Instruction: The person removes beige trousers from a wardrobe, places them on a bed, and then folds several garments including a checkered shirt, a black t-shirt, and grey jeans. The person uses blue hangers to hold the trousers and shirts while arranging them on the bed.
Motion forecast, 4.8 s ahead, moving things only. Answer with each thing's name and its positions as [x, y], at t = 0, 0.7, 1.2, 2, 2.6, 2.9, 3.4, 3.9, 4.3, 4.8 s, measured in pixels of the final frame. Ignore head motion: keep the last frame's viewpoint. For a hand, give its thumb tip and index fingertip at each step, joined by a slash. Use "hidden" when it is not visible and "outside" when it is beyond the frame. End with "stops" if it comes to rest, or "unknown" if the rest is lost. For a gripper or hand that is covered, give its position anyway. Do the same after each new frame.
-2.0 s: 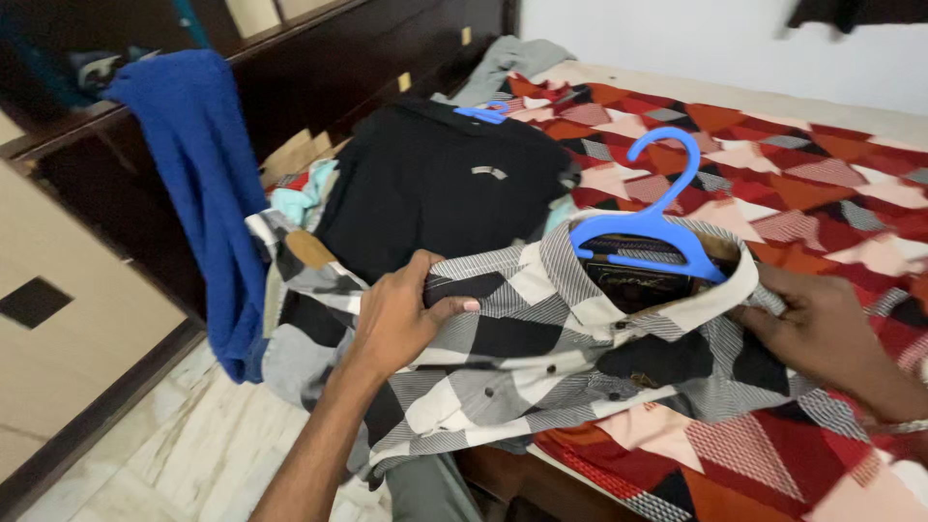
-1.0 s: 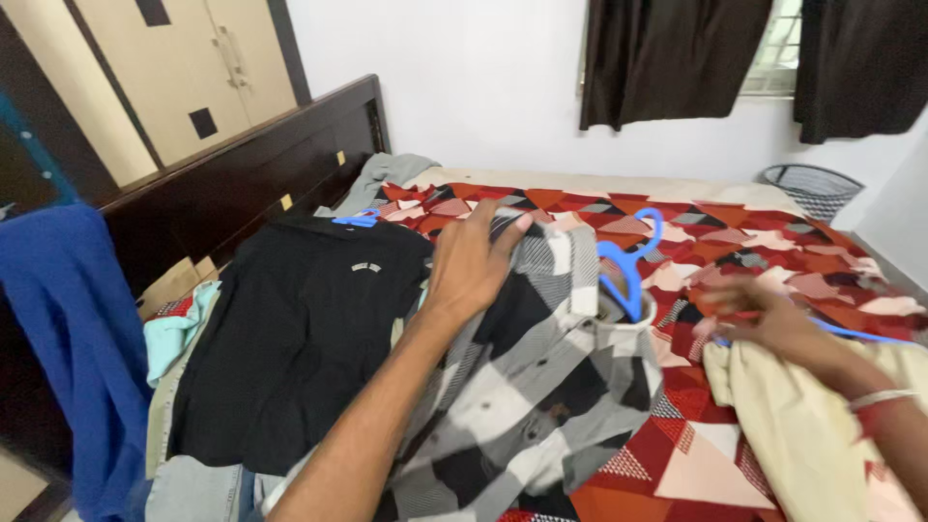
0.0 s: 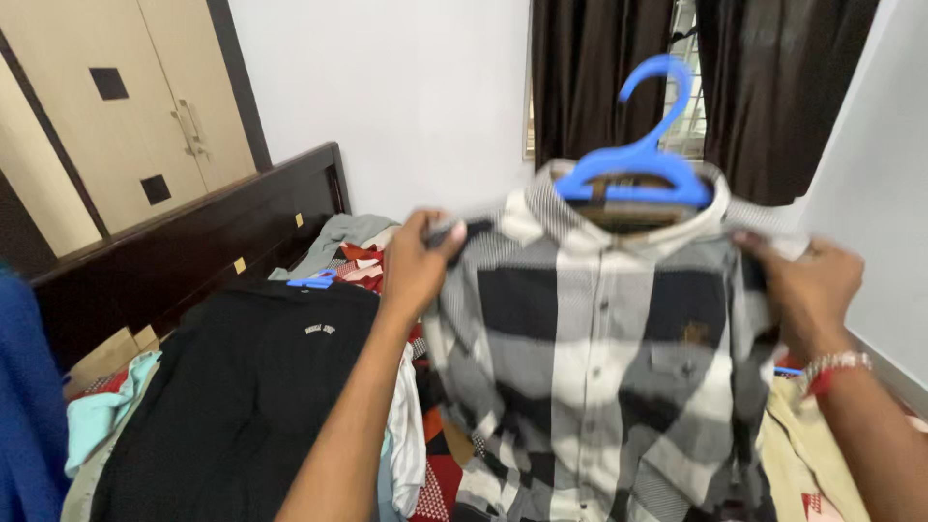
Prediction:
black and white checkered shirt on blue hanger: [597, 370] outside outside outside outside outside outside outside outside outside
left hand: [462, 231]/[443, 221] [453, 439]/[440, 412] [432, 482]/[419, 453] [443, 496]/[435, 474] [436, 491]/[438, 485] [441, 499]/[436, 487] [444, 511]/[437, 471] outside/[438, 498] [438, 501]/[440, 483] [445, 467]/[440, 448]
right hand: [740, 239]/[766, 250] [685, 431]/[692, 446] [686, 470]/[683, 457] outside/[689, 509] outside [679, 521]/outside [667, 510]/[684, 495] outside/[680, 495] [678, 519]/outside [693, 475]/[699, 487]

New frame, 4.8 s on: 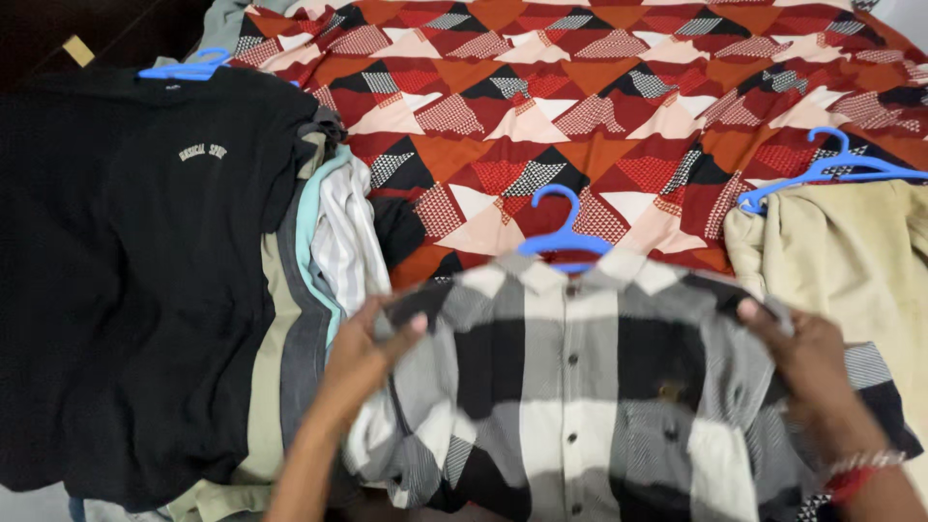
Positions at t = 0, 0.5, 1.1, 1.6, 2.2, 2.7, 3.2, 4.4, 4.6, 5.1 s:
black and white checkered shirt on blue hanger: [571, 391] [578, 314] [576, 318] [578, 328] [584, 324] [568, 317] [571, 318] [570, 339] stops
left hand: [419, 329]/[411, 301] [423, 240]/[416, 232] [489, 358]/[455, 368] [437, 334]/[438, 348] [379, 297]/[395, 297] [451, 365]/[418, 351] [447, 362]/[443, 348] [412, 355]/[376, 361] [415, 307]/[379, 305] [455, 221]/[436, 249]
right hand: [747, 308]/[746, 316] [688, 226]/[711, 219] [721, 345]/[741, 349] [751, 336]/[780, 344] [840, 320]/[814, 318] [701, 381]/[736, 390] [707, 391]/[728, 387] [741, 368]/[776, 339] [757, 430]/[754, 420] [689, 215]/[699, 232]

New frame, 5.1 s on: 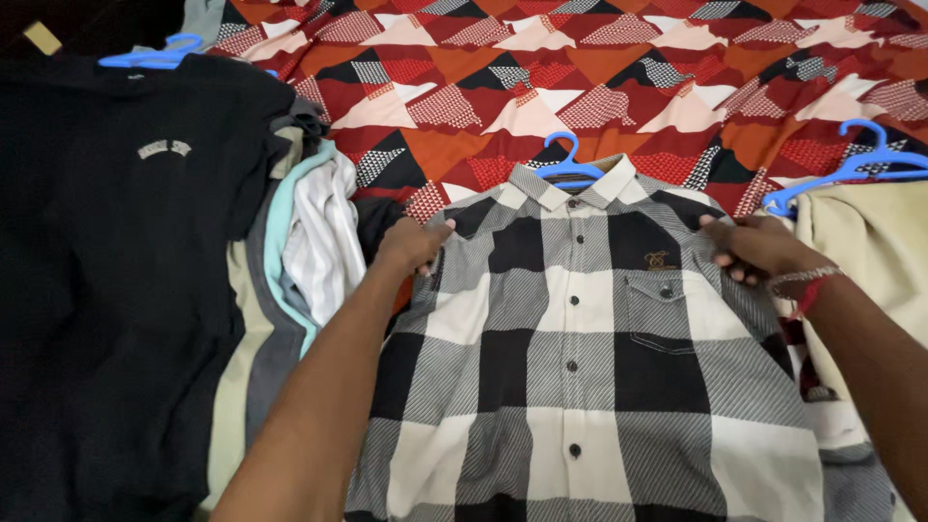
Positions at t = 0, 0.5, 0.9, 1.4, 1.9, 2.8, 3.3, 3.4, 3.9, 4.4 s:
black and white checkered shirt on blue hanger: [573, 355] [576, 325] [574, 322] [563, 337] [568, 348] [566, 360] [573, 394] [572, 397] [508, 293] [508, 293]
left hand: [447, 229]/[427, 258] [410, 159]/[393, 158] [440, 260]/[433, 235] [421, 329]/[407, 306] [421, 343]/[405, 315] [349, 420]/[353, 423] outside/[325, 495] outside/[328, 512] [450, 403]/[429, 341] [443, 386]/[417, 322]
right hand: [706, 224]/[716, 243] [734, 143]/[734, 148] [727, 255]/[756, 251] [772, 247]/[776, 254] [828, 323]/[863, 301] [799, 421]/[787, 425] outside/[822, 463] outside/[837, 470] [701, 421]/[729, 352] [646, 399]/[663, 331]

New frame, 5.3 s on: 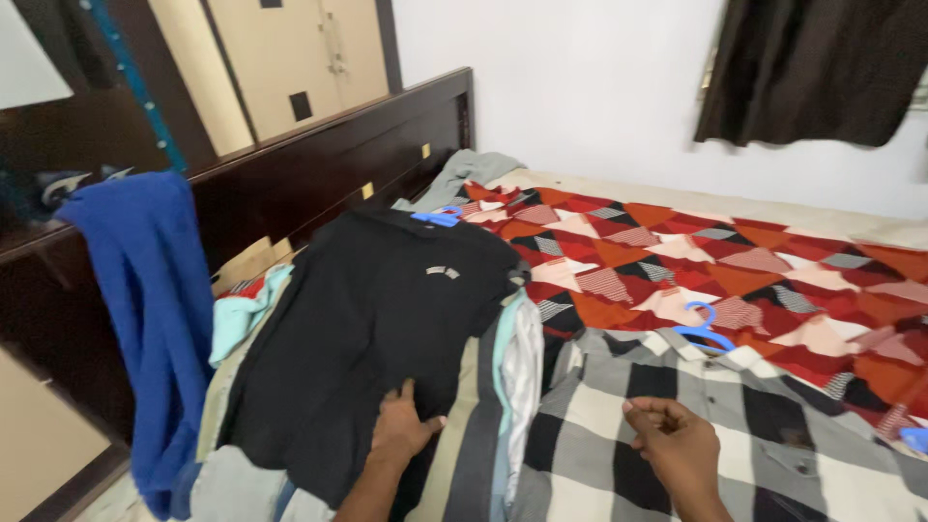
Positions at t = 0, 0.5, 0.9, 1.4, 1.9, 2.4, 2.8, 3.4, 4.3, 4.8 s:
black t-shirt on blue hanger: [370, 341] [374, 341] [366, 343] [354, 336] [395, 383] [461, 454] [454, 458] [594, 518] outside outside
left hand: [443, 423]/[408, 384] [418, 414]/[413, 418] [399, 407]/[395, 414] [377, 404]/[379, 416] [444, 435]/[441, 445] [387, 426]/[331, 403] [371, 433]/[362, 431] [453, 477]/[428, 465] [475, 487]/[449, 458] [486, 459]/[467, 436]
right hand: [628, 408]/[632, 409] [502, 389]/[509, 383] [467, 440]/[469, 413] [458, 412]/[472, 413] [482, 333]/[478, 335] [635, 419]/[620, 416] [590, 449]/[612, 442] [862, 510]/[854, 501] outside outside

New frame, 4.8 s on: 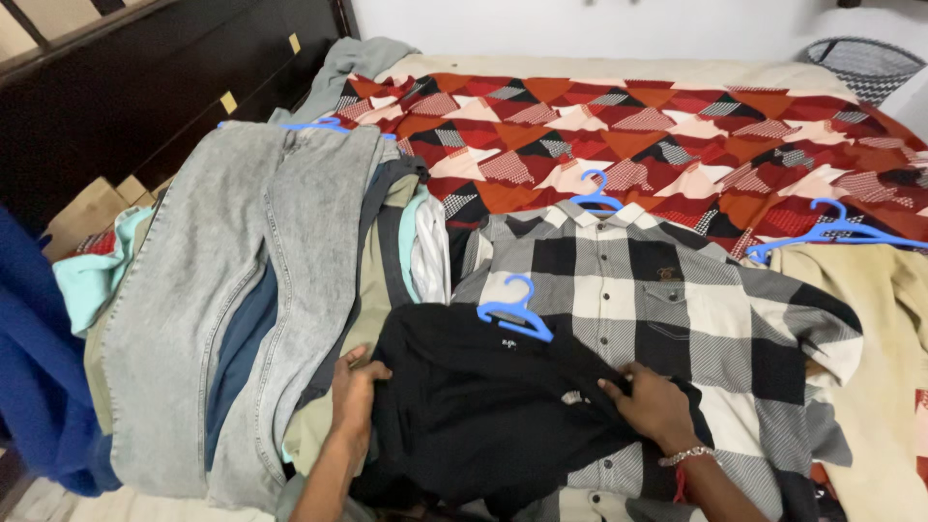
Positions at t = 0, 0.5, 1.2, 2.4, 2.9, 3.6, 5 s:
black t-shirt on blue hanger: [493, 409] [493, 407] [653, 344] [625, 330] [600, 375] [588, 409] [603, 408]
left hand: [388, 367]/[370, 350] [401, 359]/[405, 344] [510, 276]/[508, 280] [494, 253]/[488, 236] [482, 318]/[476, 316] [480, 407]/[468, 369] [495, 364]/[483, 354]
right hand: [603, 386]/[621, 375] [604, 406]/[620, 392] [906, 286]/[868, 273] [822, 273]/[823, 273] [759, 335]/[747, 350] [684, 407]/[695, 391] [704, 436]/[708, 391]

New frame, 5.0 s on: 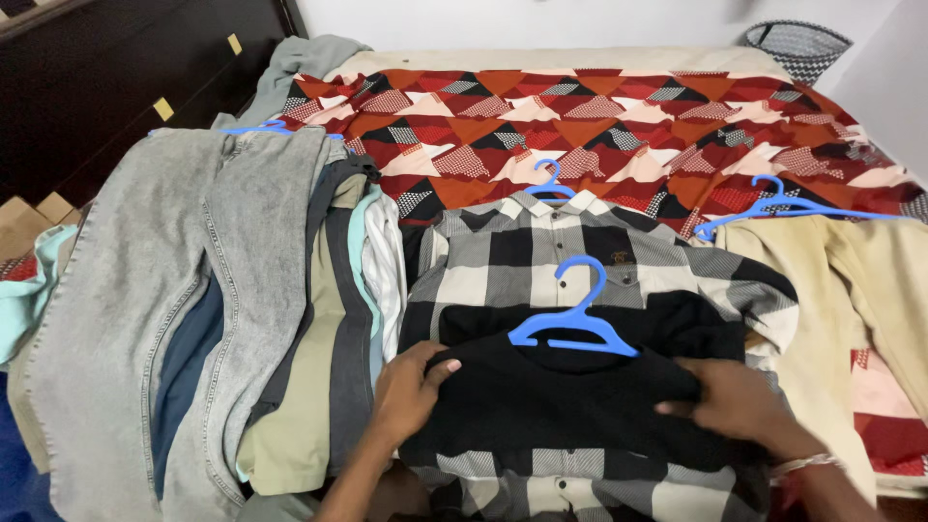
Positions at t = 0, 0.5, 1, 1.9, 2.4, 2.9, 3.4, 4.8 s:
black t-shirt on blue hanger: [566, 394] [581, 394] [588, 378] [570, 384] [564, 326] [568, 304] [555, 305] [560, 288]
left hand: [457, 362]/[445, 353] [448, 429]/[448, 387] [438, 379]/[438, 351] [421, 330]/[414, 313] [443, 239]/[438, 225] [459, 207]/[436, 187] [416, 264]/[410, 238] [403, 239]/[392, 257]
right hand: [663, 412]/[665, 368] [728, 367]/[721, 379] [779, 334]/[746, 322] [712, 326]/[706, 328] [693, 244]/[691, 242] [639, 208]/[650, 203] [661, 281]/[675, 275] [664, 336]/[678, 309]

